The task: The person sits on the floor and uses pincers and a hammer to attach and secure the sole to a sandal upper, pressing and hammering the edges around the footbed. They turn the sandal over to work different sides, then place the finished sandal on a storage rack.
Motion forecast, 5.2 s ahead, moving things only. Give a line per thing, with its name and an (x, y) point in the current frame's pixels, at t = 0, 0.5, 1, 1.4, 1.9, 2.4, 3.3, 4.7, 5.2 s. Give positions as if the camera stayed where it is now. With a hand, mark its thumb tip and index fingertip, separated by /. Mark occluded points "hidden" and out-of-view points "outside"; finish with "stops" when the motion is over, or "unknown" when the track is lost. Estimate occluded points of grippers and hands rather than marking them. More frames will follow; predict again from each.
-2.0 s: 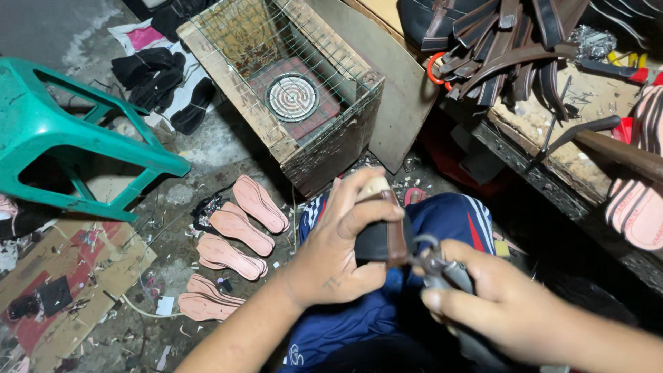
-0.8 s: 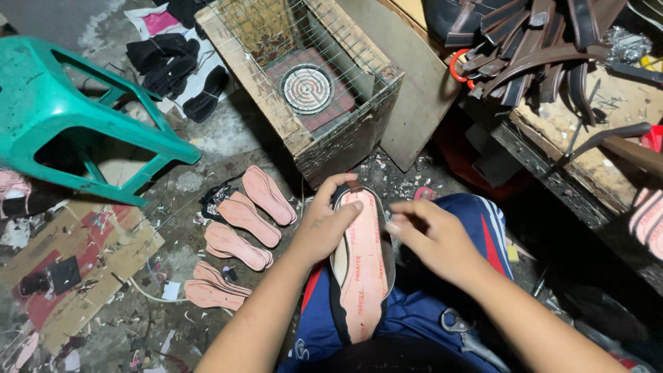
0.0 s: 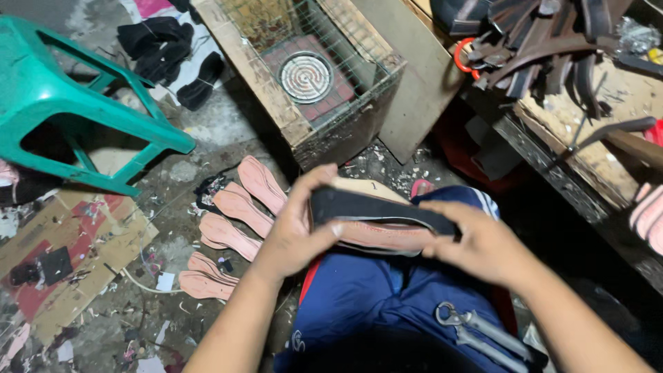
black shoe on a wooden last: (381, 220) (395, 234) (399, 257) (408, 265) (403, 270) (393, 253) (414, 258) (430, 250) (424, 239)
metal pincers with grey handles: (479, 334) (479, 334) (466, 372) (505, 349) (397, 311) (383, 285) (407, 300) (454, 272) (452, 262)
left hand: (344, 230)/(337, 178) (383, 257)/(365, 221) (362, 278)/(344, 246) (364, 286)/(358, 257) (359, 302)/(368, 267) (353, 279)/(358, 245) (388, 279)/(386, 241) (416, 272)/(409, 229) (406, 256)/(401, 218)
right hand: (425, 254)/(421, 206) (407, 263)/(422, 221) outside/(487, 333) outside/(476, 323) (396, 338)/(393, 286) (384, 295)/(388, 278) (423, 324)/(424, 301) (465, 300)/(476, 286) (449, 272)/(461, 257)

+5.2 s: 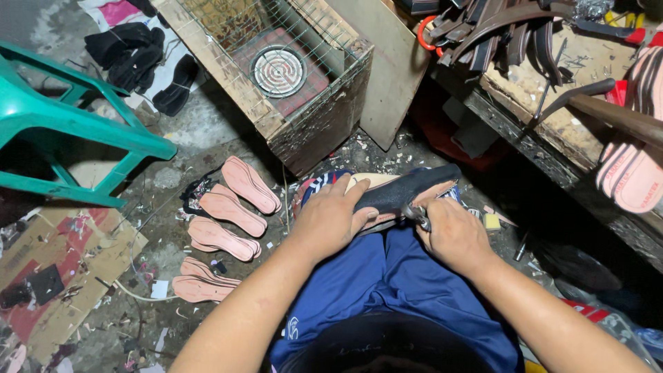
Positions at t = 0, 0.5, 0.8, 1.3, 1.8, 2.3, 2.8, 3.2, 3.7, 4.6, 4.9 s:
black shoe on a wooden last: (388, 197) (394, 192) (399, 190) (410, 180) (418, 184) (424, 177) (409, 193) (413, 190) (407, 189) (387, 201) (395, 198)
metal pincers with grey handles: (420, 218) (409, 229) (429, 241) (436, 211) (443, 217) (455, 275) (459, 290) stops
wooden-handled cobbler's hammer: (609, 114) (609, 114) (609, 114) (609, 114) (609, 114) (609, 114) (613, 98) (544, 195) (463, 186) (434, 211) (425, 216)
left hand: (372, 214)/(366, 180) (392, 202)/(384, 171) (400, 208)/(391, 171) (415, 194)/(404, 162) (431, 195)/(415, 168) (437, 192)/(415, 170) (403, 215)/(405, 172) (412, 205)/(416, 171) (399, 205)/(395, 173) (361, 221)/(363, 188) (367, 225)/(366, 189)
right hand: (417, 228)/(426, 210) (406, 249)/(417, 235) (426, 237)/(406, 230) (439, 220)/(444, 203) (442, 228)/(456, 227) (469, 269)/(470, 232) (631, 121)/(650, 112) (498, 209)/(498, 199) (455, 203)/(474, 184) (433, 234)/(444, 216) (425, 238)/(436, 222)

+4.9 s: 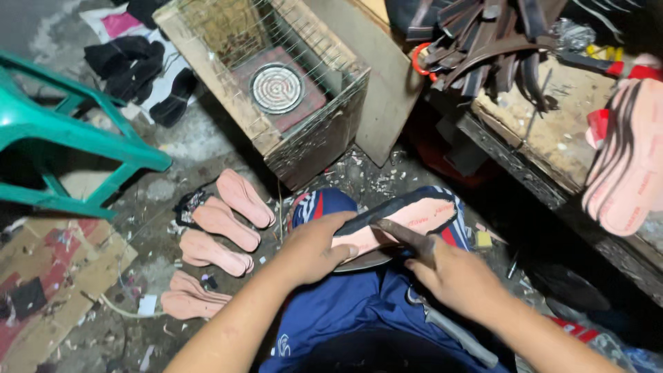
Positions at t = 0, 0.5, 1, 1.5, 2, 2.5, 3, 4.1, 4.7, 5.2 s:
black shoe on a wooden last: (383, 225) (408, 231) (351, 244) (379, 251) (417, 234) (422, 238) (416, 230) (417, 220) (383, 245) (380, 248)
metal pincers with grey handles: (448, 326) (448, 326) (442, 323) (470, 313) (451, 264) (444, 262) (438, 264) (427, 245) (388, 290) (387, 285)
wooden-handled cobbler's hammer: (414, 242) (572, 137) (599, 154) stops
left hand: (354, 252)/(354, 215) (423, 242)/(415, 207) (318, 248)/(310, 224) (339, 273)/(314, 242) (417, 253)/(421, 218) (419, 259)/(421, 224) (412, 246)/(417, 218) (416, 239)/(412, 203) (364, 288)/(354, 247) (362, 300)/(357, 247)
right hand: (413, 267)/(425, 249) (594, 167)/(609, 143) (446, 354)/(446, 301) (461, 342)/(453, 313) (461, 294)/(457, 253) (448, 279)/(461, 271) (448, 284)/(457, 274) (435, 263)/(447, 252) (394, 315)/(386, 306) (405, 313)/(393, 270)

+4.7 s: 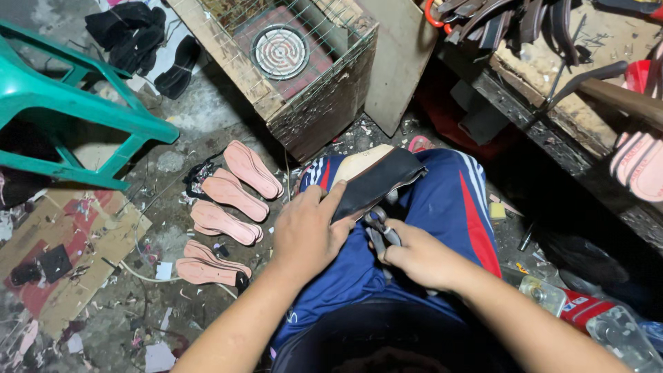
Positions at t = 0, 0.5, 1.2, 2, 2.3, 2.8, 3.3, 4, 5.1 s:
black shoe on a wooden last: (371, 182) (367, 186) (358, 186) (366, 199) (362, 188) (371, 193) (373, 185) (377, 185) (390, 180)
metal pincers with grey handles: (381, 236) (375, 232) (352, 232) (357, 250) (349, 234) (362, 237) (371, 216) (380, 215) (403, 209)
left hand: (351, 225)/(341, 184) (349, 237)/(344, 185) (335, 233)/(338, 186) (342, 255)/(349, 202) (336, 219)/(342, 188) (342, 222)/(347, 190) (349, 218)/(362, 187) (360, 217)/(370, 183) (375, 211)/(383, 170)
right hand: (383, 254)/(376, 247) (393, 251)/(383, 211) (355, 237)/(355, 219) (380, 271)/(381, 255) (373, 260)/(374, 243) (384, 256)/(385, 242) (401, 239)/(400, 221) (409, 233)/(405, 213) (429, 225)/(422, 196)

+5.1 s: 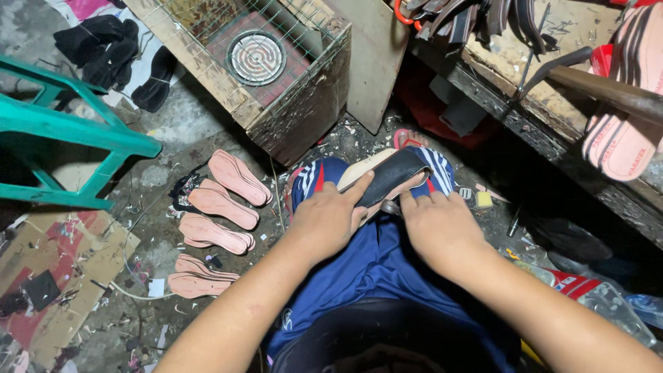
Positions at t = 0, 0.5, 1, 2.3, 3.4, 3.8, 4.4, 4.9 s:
black shoe on a wooden last: (377, 180) (373, 176) (372, 172) (376, 201) (356, 218) (360, 205) (350, 191) (345, 192)
metal pincers with grey handles: (392, 208) (381, 202) (422, 193) (426, 273) stops
wooden-handled cobbler's hammer: (595, 87) (595, 87) (595, 87) (506, 167) (402, 222) (333, 239) (329, 205) (371, 194)
left hand: (364, 212)/(369, 171) (369, 196)/(361, 159) (369, 191)/(356, 158) (343, 223)/(344, 204) (334, 233)/(337, 220) (329, 235)/(328, 220) (312, 228)/(306, 192) (313, 227)/(308, 191)
right hand: (419, 222)/(410, 193) (408, 216)/(407, 198) (442, 205)/(442, 197) (504, 196)/(522, 177) (386, 242)/(392, 222) (362, 255)/(366, 235) (372, 241)/(363, 190) (410, 231)/(407, 181)

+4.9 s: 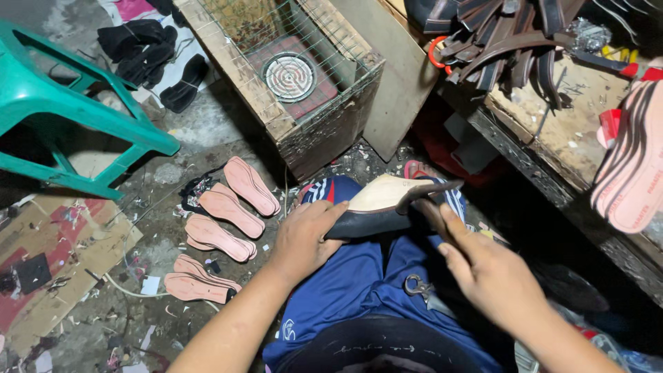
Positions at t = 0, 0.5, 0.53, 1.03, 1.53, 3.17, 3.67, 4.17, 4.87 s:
black shoe on a wooden last: (381, 210) (381, 208) (379, 208) (379, 203) (344, 193) outside (387, 29) (428, 39) (432, 42)
wooden-handled cobbler's hammer: (431, 212) (404, 215) (408, 214) (451, 196) (568, 130) outside stops
left hand: (346, 240)/(346, 205) (339, 238)/(346, 204) (339, 237)/(347, 203) (338, 234)/(341, 199) (323, 226)/(325, 208) outside outside outside outside
right hand: (440, 255)/(443, 208) (417, 259)/(418, 216) (420, 257)/(422, 212) (461, 234)/(468, 193) (552, 166)/(570, 131) unknown

